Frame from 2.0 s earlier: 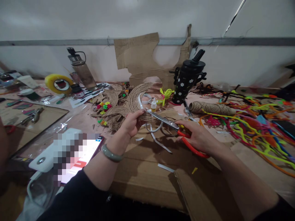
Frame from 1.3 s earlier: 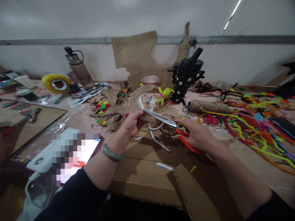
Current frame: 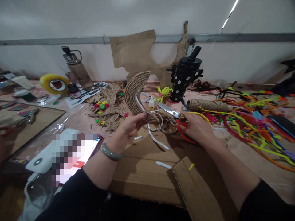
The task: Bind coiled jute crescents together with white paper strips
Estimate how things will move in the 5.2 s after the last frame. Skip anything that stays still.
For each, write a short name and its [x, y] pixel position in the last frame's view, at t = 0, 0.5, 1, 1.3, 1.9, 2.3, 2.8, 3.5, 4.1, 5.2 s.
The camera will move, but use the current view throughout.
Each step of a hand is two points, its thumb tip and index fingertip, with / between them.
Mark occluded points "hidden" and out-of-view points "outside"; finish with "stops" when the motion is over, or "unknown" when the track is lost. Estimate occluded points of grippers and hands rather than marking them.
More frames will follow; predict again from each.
coiled jute crescent with white paper strip: [131, 97] [136, 101] [139, 106] [142, 107] [144, 108] [143, 109] [146, 108] [152, 111] [152, 114] [152, 110]
left hand: [147, 114]/[148, 112] [151, 116]/[151, 112] [152, 116]/[151, 112] [155, 118]/[154, 114] [156, 118]/[155, 116] [154, 117]/[152, 115] [155, 118]/[154, 116] [161, 123]/[160, 123] [159, 121]/[158, 120] [156, 118]/[155, 118]
right hand: [180, 123]/[181, 113] [183, 115]/[182, 113] [154, 110]/[153, 112] [153, 115]/[153, 116] [154, 116]/[154, 119] [153, 116]/[153, 120] [154, 113]/[155, 118] [156, 111]/[160, 118] [158, 111]/[161, 119] [158, 110]/[159, 117]

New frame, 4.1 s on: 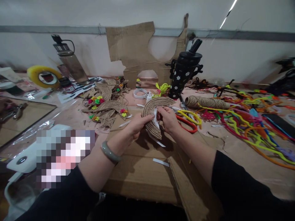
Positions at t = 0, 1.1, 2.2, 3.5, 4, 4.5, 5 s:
coiled jute crescent with white paper strip: [150, 109] [149, 105] [144, 100] [152, 113] [155, 125] [154, 126] [155, 123]
left hand: [157, 116]/[156, 116] [154, 113]/[153, 113] [148, 107]/[147, 108] [130, 94]/[136, 100] [150, 114]/[148, 117] [153, 117]/[152, 119] [152, 115]/[148, 120]
right hand: [156, 107]/[159, 115] [156, 105]/[157, 112] [154, 107]/[154, 115] [160, 107]/[161, 101] [156, 116]/[151, 106] [153, 115]/[150, 106] [153, 113]/[151, 109]

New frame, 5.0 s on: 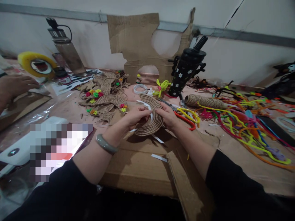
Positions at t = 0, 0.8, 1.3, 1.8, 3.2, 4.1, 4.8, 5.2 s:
left hand: [153, 112]/[148, 116] [154, 117]/[150, 119] [155, 120]/[153, 122] [155, 121]/[155, 122] [155, 116]/[149, 119] [155, 117]/[152, 121] [150, 108]/[149, 111] [149, 111]/[149, 112]

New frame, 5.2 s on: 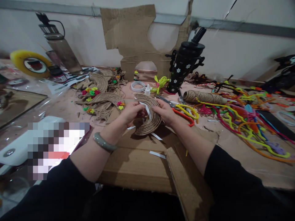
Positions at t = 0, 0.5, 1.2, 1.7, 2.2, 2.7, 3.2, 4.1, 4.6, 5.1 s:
left hand: [147, 108]/[147, 109] [145, 109]/[146, 109] [147, 109]/[146, 109] [147, 108]/[146, 110] [145, 104]/[145, 107] [144, 103]/[143, 105] [149, 106]/[148, 109] [151, 111]/[148, 114] [153, 113]/[148, 117] [152, 111]/[147, 116]

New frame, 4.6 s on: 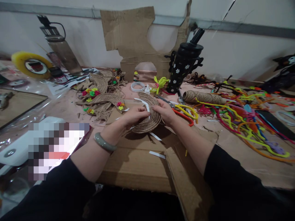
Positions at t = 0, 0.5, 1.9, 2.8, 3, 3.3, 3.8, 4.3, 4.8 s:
coiled jute crescent with white paper strip: [154, 117] [155, 117] [148, 101] [150, 105] [150, 105] [154, 112] [151, 111] [153, 116] [153, 115]
left hand: [153, 114]/[147, 117] [152, 112]/[146, 116] [147, 103]/[146, 105] [146, 103]/[142, 106] [145, 103]/[143, 105] [148, 109]/[147, 110] [146, 106]/[143, 109] [148, 113]/[146, 114] [147, 108]/[146, 111]
right hand: [151, 108]/[149, 103] [150, 108]/[148, 103] [151, 105]/[148, 101] [149, 106]/[148, 103] [149, 106]/[149, 104] [149, 107]/[148, 106] [153, 100]/[151, 103] [148, 110]/[147, 106] [148, 109]/[148, 106]

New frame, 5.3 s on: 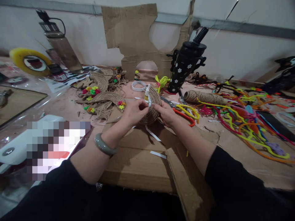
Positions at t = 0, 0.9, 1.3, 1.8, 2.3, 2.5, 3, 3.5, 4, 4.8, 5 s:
left hand: [148, 108]/[148, 109] [145, 107]/[146, 108] [144, 107]/[145, 108] [144, 107]/[146, 108] [144, 107]/[146, 108] [144, 106]/[146, 108] [145, 107]/[146, 108] [145, 107]/[146, 109] [146, 107]/[146, 107] [146, 99]/[149, 101] [142, 96]/[145, 96]
right hand: [152, 104]/[150, 102] [148, 111]/[147, 113] [147, 112]/[147, 113] [148, 112]/[148, 114] [148, 112]/[148, 114] [148, 111]/[148, 114] [148, 112]/[148, 114] [148, 111]/[147, 113] [148, 112]/[147, 114] [158, 97]/[157, 97] [150, 105]/[150, 103]

